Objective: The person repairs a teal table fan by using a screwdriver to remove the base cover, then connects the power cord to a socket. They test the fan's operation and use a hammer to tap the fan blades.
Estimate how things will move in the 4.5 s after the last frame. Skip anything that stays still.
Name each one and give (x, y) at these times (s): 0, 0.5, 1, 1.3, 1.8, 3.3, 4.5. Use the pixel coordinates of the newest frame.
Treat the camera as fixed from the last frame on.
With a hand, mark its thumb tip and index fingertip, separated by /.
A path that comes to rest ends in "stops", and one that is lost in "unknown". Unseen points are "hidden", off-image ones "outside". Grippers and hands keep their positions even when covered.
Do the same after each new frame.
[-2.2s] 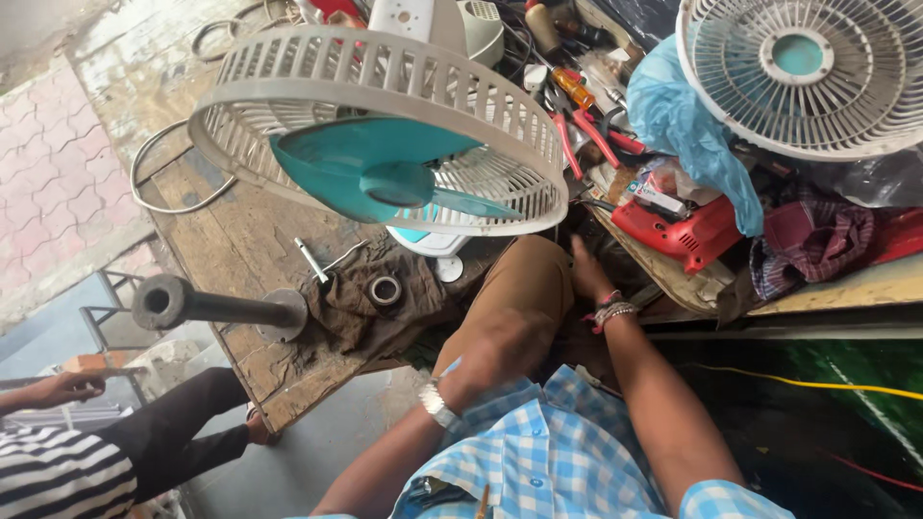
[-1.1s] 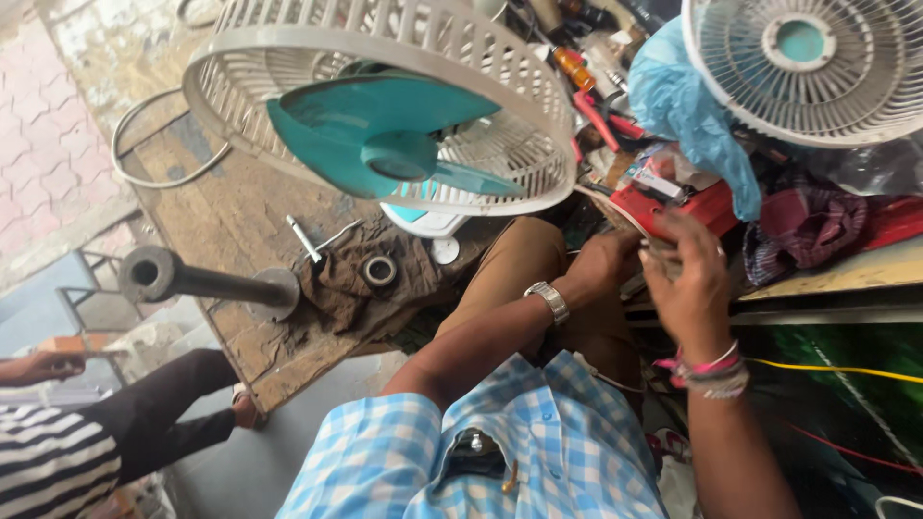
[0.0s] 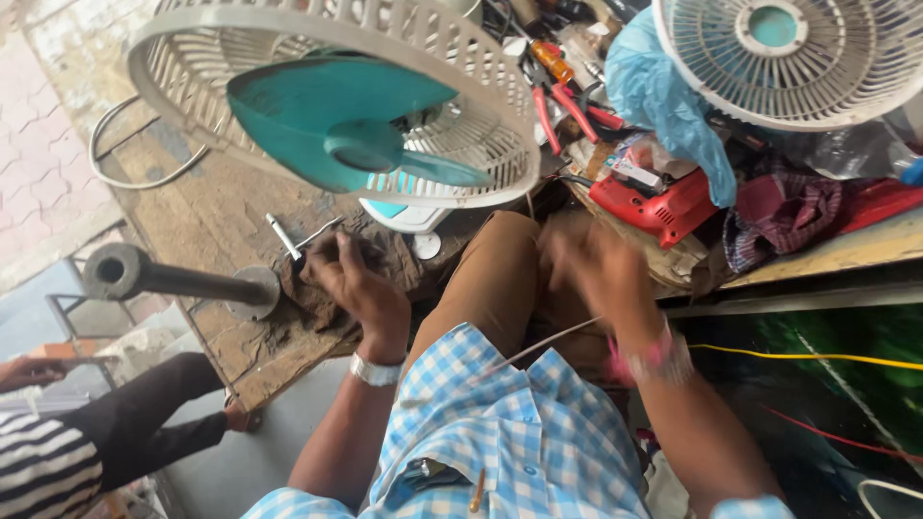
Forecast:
white table fan with teal blades: (353, 110) (352, 122) (271, 98) stops
white power cord with plug: (548, 342) (492, 374) stops
roll of black electrical tape: (357, 273) (357, 273) (357, 273) (357, 273) (363, 254) (507, 279) hidden
left hand: (341, 243)/(345, 238) (338, 200)/(353, 172) (253, 136)/(289, 118) (306, 221)/(292, 206) (373, 271)/(365, 264) (486, 286)/(480, 279) (441, 220)/(435, 195)
right hand: (555, 243)/(548, 235) (488, 235)/(471, 132) (305, 276)/(254, 195) (422, 303)/(400, 279) (468, 290)/(459, 278) (497, 297)/(514, 245) (473, 156)/(477, 141)

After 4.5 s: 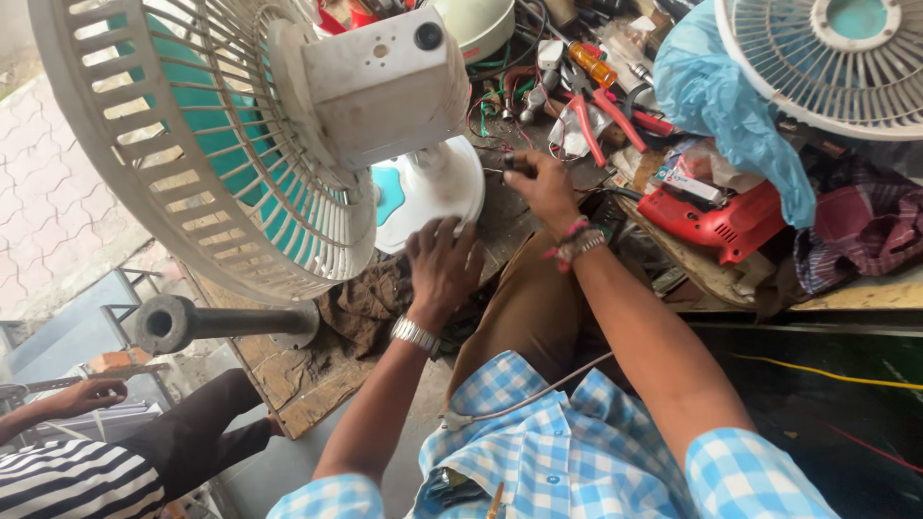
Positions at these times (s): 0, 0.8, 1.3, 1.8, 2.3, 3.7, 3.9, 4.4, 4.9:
left hand: (477, 247)/(470, 222) (475, 213)/(471, 191) stops
right hand: (507, 175)/(510, 159) (490, 168)/(495, 142) (494, 166)/(502, 157) (503, 165)/(501, 163) (503, 180)/(493, 158) (494, 173)/(498, 169) (495, 175)/(499, 166) (503, 179)/(498, 154) (496, 163)/(504, 152)

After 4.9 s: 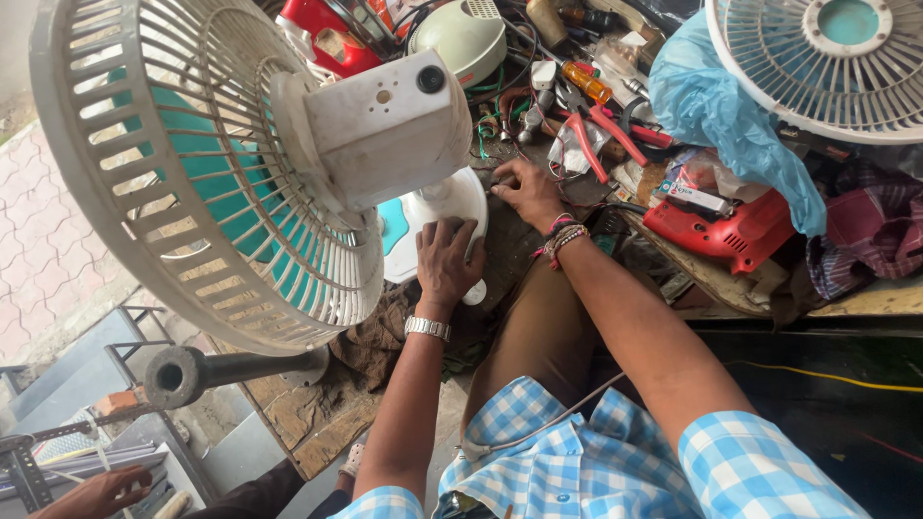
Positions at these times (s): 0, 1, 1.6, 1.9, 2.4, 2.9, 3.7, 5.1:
white power cord with plug: (548, 422) (548, 422) (548, 422) (554, 417) (583, 397) (877, 439) (605, 342) (598, 330)
roll of black electrical tape: hidden hidden hidden hidden hidden hidden (446, 299) (542, 361)
left hand: (479, 240)/(475, 222) (478, 240)/(473, 223) (477, 243)/(473, 224) (473, 246)/(469, 224) (474, 251)/(469, 225) (480, 246)/(476, 221) (453, 328)/(429, 302) (559, 398)/(550, 368)
right hand: (495, 188)/(501, 176) (497, 199)/(499, 185) (495, 187)/(508, 169) (562, 406)/(556, 374) (584, 397)/(590, 387) outside (624, 346)/(612, 329) (564, 365)/(565, 356)

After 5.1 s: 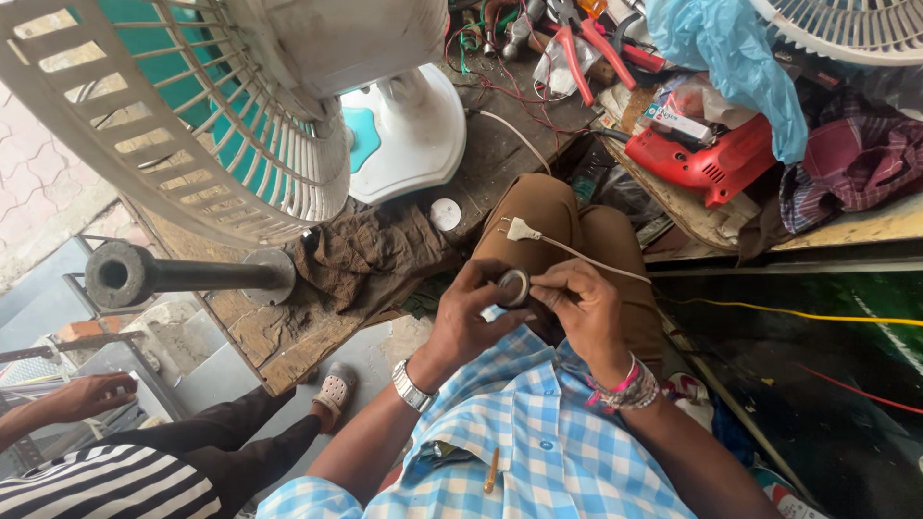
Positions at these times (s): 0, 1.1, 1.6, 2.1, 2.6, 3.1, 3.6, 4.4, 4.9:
white power cord with plug: (562, 248) (562, 248) (562, 248) (562, 248) (550, 235) (532, 232) (530, 230) (544, 219) (554, 226)
roll of black electrical tape: (512, 287) (543, 309) (534, 384) (449, 310) (386, 255) stops
strip of black tape: hidden hidden hidden hidden (577, 225) (548, 208) (539, 208) (537, 213) (536, 217)
left hand: (525, 319)/(519, 290) (524, 327)/(515, 323) (546, 410)/(545, 397) (401, 239)/(388, 206) (526, 229)/(513, 212) (516, 219)/(518, 202) (515, 219)/(518, 203) (533, 223)/(546, 191) (530, 215)/(535, 177)
right hand: (532, 288)/(534, 279) (544, 330)/(557, 273) (572, 410)/(574, 412) (569, 329)/(570, 294) (568, 242)/(571, 223) (537, 233)/(547, 202) (528, 233)/(552, 187) (535, 227)/(537, 215) (545, 240)/(564, 210)

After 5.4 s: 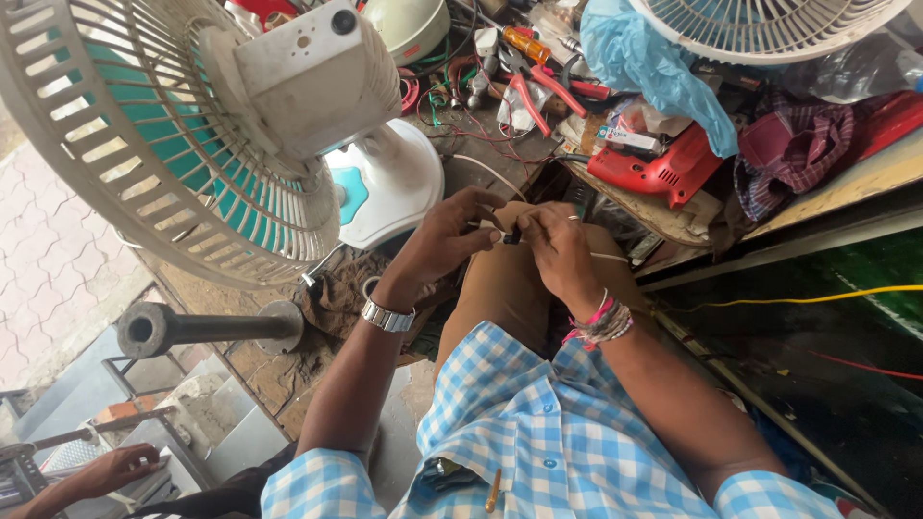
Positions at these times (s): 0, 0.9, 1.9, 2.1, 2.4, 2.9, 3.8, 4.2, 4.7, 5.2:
white power cord with plug: (512, 238) (507, 234) (507, 229) (509, 230) (513, 237) (518, 254) outside outside outside outside
strip of black tape: (512, 236) hidden (511, 231) (516, 232) (519, 240) (529, 260) hidden hidden hidden hidden
left hand: (495, 238)/(500, 202) (501, 235)/(514, 192) (501, 231)/(494, 188) (504, 233)/(495, 187) (503, 236)/(495, 191) (512, 262)/(505, 220) (568, 275)/(569, 251) (563, 274)/(566, 259) (557, 278)/(563, 269) (631, 301)/(641, 273)
right hand: (521, 217)/(519, 217) (519, 239)/(518, 231) (529, 237)/(528, 226) (528, 240)/(525, 227) (525, 247)/(531, 234) (533, 258)/(537, 253) outside outside outside outside

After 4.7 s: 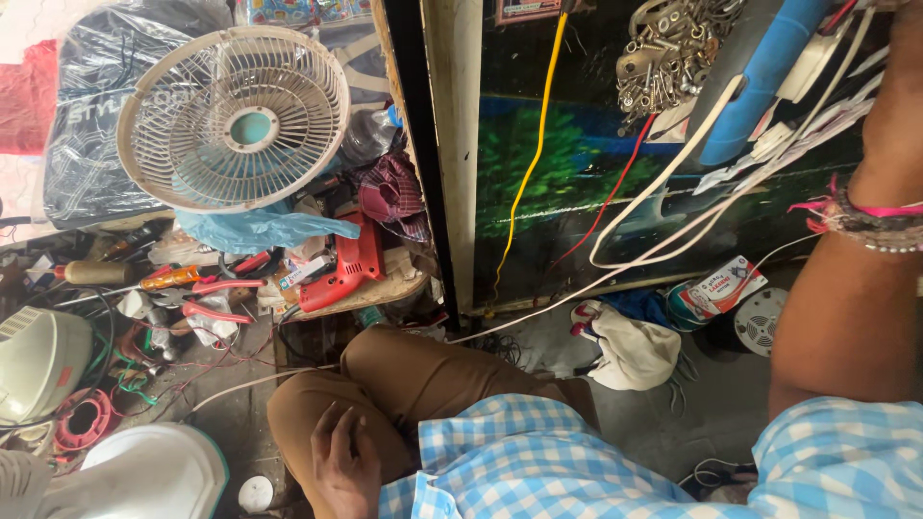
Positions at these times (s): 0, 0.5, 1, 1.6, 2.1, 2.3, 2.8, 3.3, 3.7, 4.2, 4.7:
white table fan with teal blades: (123, 482) (123, 482) (123, 482) (123, 482) (123, 482) (123, 482) outside outside outside stops
white power cord with plug: (606, 277) (654, 295) (655, 278) (221, 444) stops
left hand: (356, 419)/(352, 409) (404, 387)/(388, 365) (749, 219)/(685, 63) (734, 268)/(692, 130) (262, 494)/(226, 494) (191, 518)/outside (157, 481)/outside (149, 441)/(99, 467) (200, 487)/(161, 497) outside outside
right hand: (906, 23)/(903, 2) (851, 144)/(867, 129) (828, 130)/(841, 117) (667, 223)/(673, 212) (421, 435)/(416, 432) (408, 449)/(401, 447) (411, 432)/(405, 426) (412, 428)/(404, 421) stops

